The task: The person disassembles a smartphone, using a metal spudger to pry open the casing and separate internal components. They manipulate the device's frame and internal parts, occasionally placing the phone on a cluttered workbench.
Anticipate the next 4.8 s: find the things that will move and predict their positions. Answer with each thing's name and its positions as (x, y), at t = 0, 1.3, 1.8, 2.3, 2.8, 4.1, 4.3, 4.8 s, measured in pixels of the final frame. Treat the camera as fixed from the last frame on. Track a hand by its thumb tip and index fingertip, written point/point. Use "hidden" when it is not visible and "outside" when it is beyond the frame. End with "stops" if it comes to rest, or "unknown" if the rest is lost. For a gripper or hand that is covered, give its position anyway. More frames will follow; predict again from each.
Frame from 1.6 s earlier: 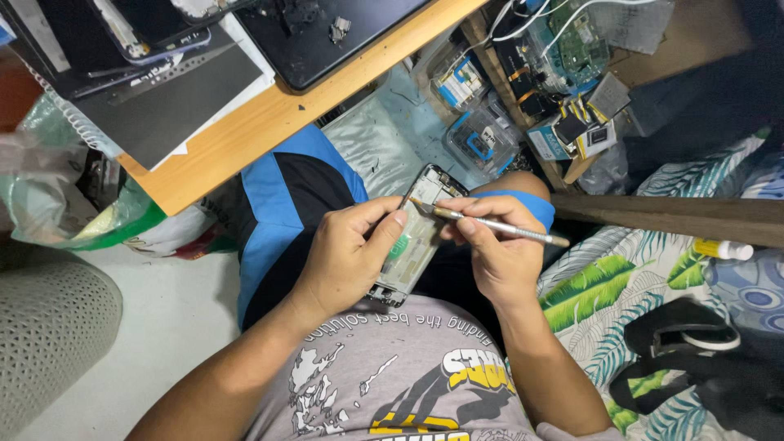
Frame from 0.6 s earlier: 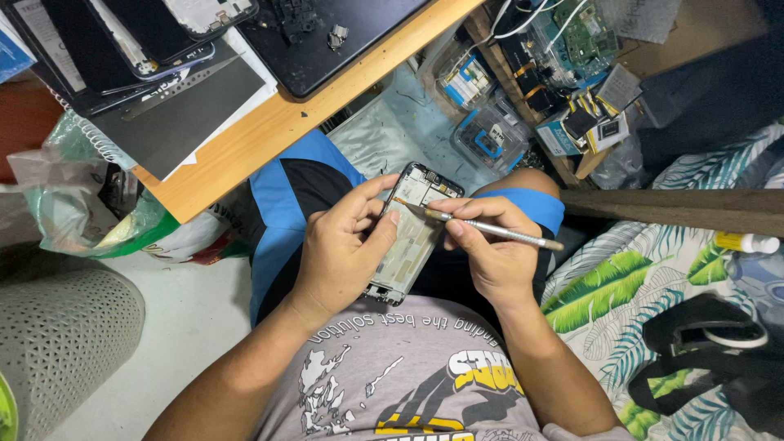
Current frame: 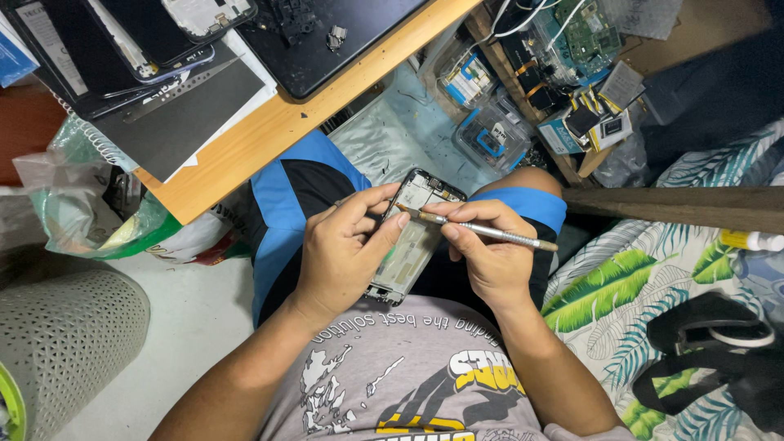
disassembled smartphone frame: (413, 240) (409, 245) (411, 246) (406, 257) (412, 257) (410, 254) (408, 256) (402, 236)
metal precision knife spudger: (480, 229) (494, 250) (499, 255) (539, 212) (487, 218) (480, 216) (480, 203) (496, 154)
left hand: (402, 220)/(395, 187) (406, 229)/(398, 196) (401, 227)/(400, 204) (397, 226)/(403, 204) (398, 225)/(393, 215) (397, 227)/(396, 218) (391, 230)/(402, 216) (402, 243)/(403, 191)
right hand: (449, 226)/(455, 218) (449, 237)/(455, 230) (449, 239)/(456, 232) (490, 212)/(499, 201) (435, 231)/(440, 224) (440, 228)/(437, 216) (443, 220)/(439, 206) (468, 169)/(453, 170)

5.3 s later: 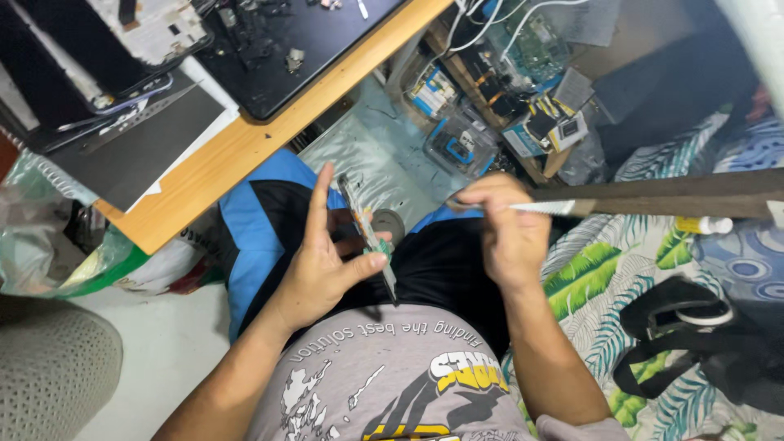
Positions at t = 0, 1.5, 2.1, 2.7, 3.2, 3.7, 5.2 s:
disassembled smartphone frame: (369, 238) (362, 245) (348, 216) (336, 227) (330, 229) (348, 234) (347, 237)
small spray bottle with black and gold top: hidden hidden (426, 248) (374, 273) (391, 278) (403, 258) (394, 252)
left hand: (382, 261)/(327, 169) (375, 264)/(332, 178) (377, 239)/(300, 161) (367, 228)/(296, 183) (342, 245)/(319, 181) (360, 251)/(345, 196) (361, 253)/(342, 198)
right hand: (501, 191)/(475, 195) outside (410, 269)/(433, 190) (359, 281)/(371, 218) (374, 286)/(379, 222) (383, 263)/(397, 204) (379, 253)/(391, 197)

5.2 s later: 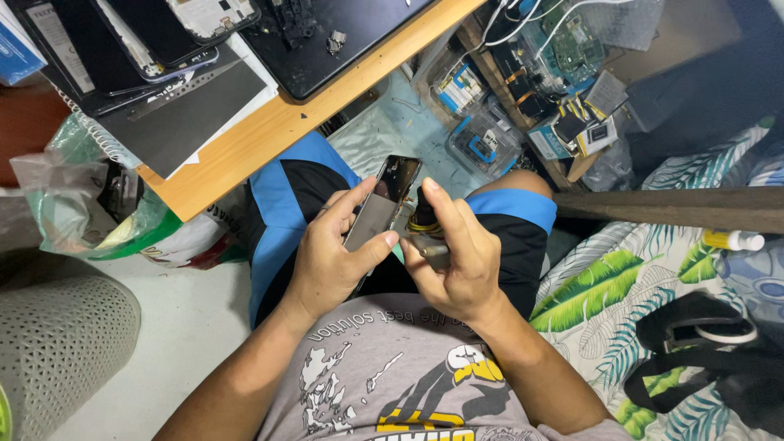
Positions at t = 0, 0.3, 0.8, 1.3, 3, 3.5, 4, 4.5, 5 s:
disassembled smartphone frame: (377, 220) (377, 221) (376, 219) (376, 220) (377, 229) (377, 228) (388, 217) (392, 227) (402, 225)
metal precision knife spudger: hidden hidden hidden hidden hidden hidden hidden (511, 230) (497, 263)
small spray bottle with black and gold top: (428, 238) (427, 238) (418, 247) (419, 252) hidden hidden hidden hidden hidden
left hand: (392, 237)/(375, 181) (390, 236)/(375, 181) (388, 232)/(377, 181) (388, 232)/(376, 180) (387, 238)/(385, 193) (386, 238)/(383, 193) (394, 233)/(392, 186) (402, 237)/(389, 182) (414, 240)/(372, 161)
right hand: (410, 238)/(431, 181) (408, 238)/(428, 181) (399, 249)/(413, 195) (395, 261)/(413, 204) unknown

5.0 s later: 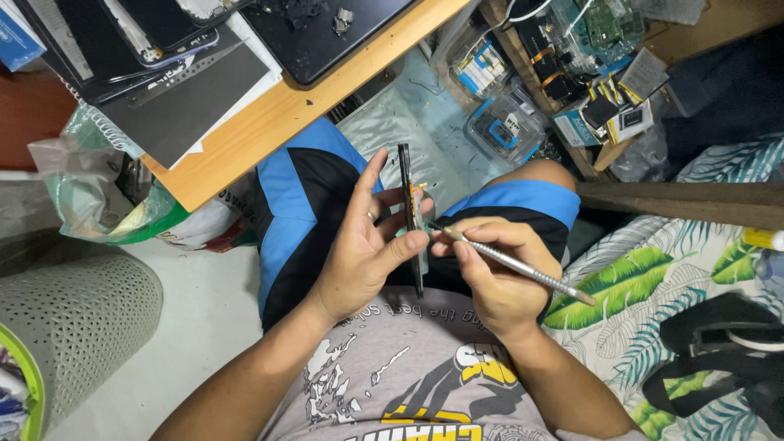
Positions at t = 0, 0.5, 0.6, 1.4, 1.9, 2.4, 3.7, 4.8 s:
disassembled smartphone frame: (412, 220) (411, 223) (411, 223) (410, 221) (412, 225) (412, 227) (407, 222) (420, 238)
metal precision knife spudger: (510, 262) (505, 271) (504, 271) (503, 271) (495, 279) (493, 281) (505, 257) (499, 265)
left hand: (423, 237)/(381, 153) (430, 248)/(377, 149) (430, 248)/(377, 150) (430, 248)/(375, 152) (423, 247)/(386, 155) (422, 250)/(389, 156) (426, 247)/(373, 153) (430, 269)/(397, 169)
right hand: (462, 243)/(475, 233) (459, 244)/(465, 234) (457, 243)/(462, 232) (454, 240)/(457, 232) (449, 247)/(454, 237) (448, 250)/(452, 239) (448, 238)/(453, 230) (444, 236)/(447, 226)

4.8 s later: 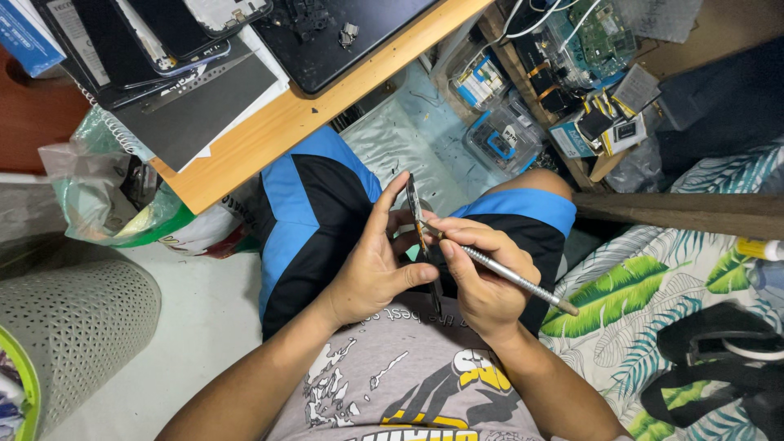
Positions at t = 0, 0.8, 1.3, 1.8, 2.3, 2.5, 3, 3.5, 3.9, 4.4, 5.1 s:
disassembled smartphone frame: (424, 243) (423, 245) (421, 244) (424, 247) (428, 254) stops
metal precision knife spudger: (501, 269) (497, 271) (494, 270) (502, 245) (516, 231) (520, 234) (515, 243) (511, 261) (505, 276) (509, 252) (511, 243)
left hand: (433, 273)/(401, 175) (435, 273)/(398, 177) (437, 274)/(400, 179) (438, 272)/(407, 179) (440, 276)/(419, 180) (437, 280)/(424, 185) (434, 277)/(423, 185) (436, 275)/(416, 182) (438, 278)/(411, 184) (439, 279)/(414, 185) (440, 278)/(419, 186)
right hand: (447, 241)/(451, 231) (445, 238)/(449, 230) (446, 238)/(449, 232) (457, 233)/(456, 226) (462, 225)/(467, 223) (465, 226)/(470, 224) (461, 229)/(466, 227) (453, 233)/(459, 230) (448, 236)/(454, 235) (456, 231)/(457, 231) (465, 231)/(465, 231)

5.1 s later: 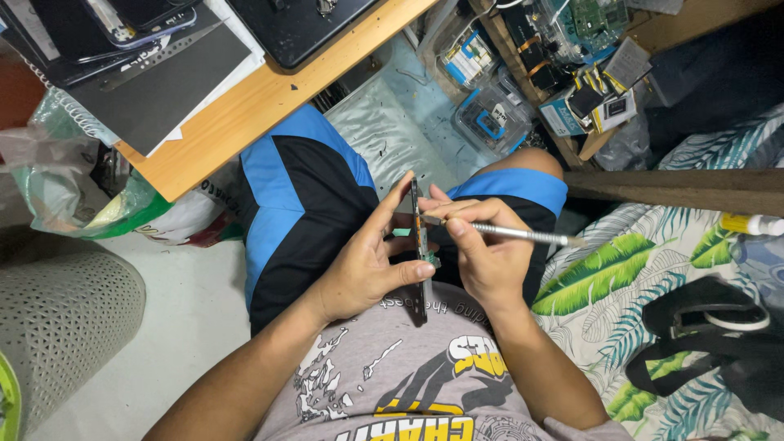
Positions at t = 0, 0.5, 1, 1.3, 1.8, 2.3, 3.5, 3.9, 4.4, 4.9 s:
metal precision knife spudger: (502, 232) (506, 242) (504, 255) (504, 265) (509, 230) (509, 218) (501, 219) (501, 219) (504, 220) (504, 210)

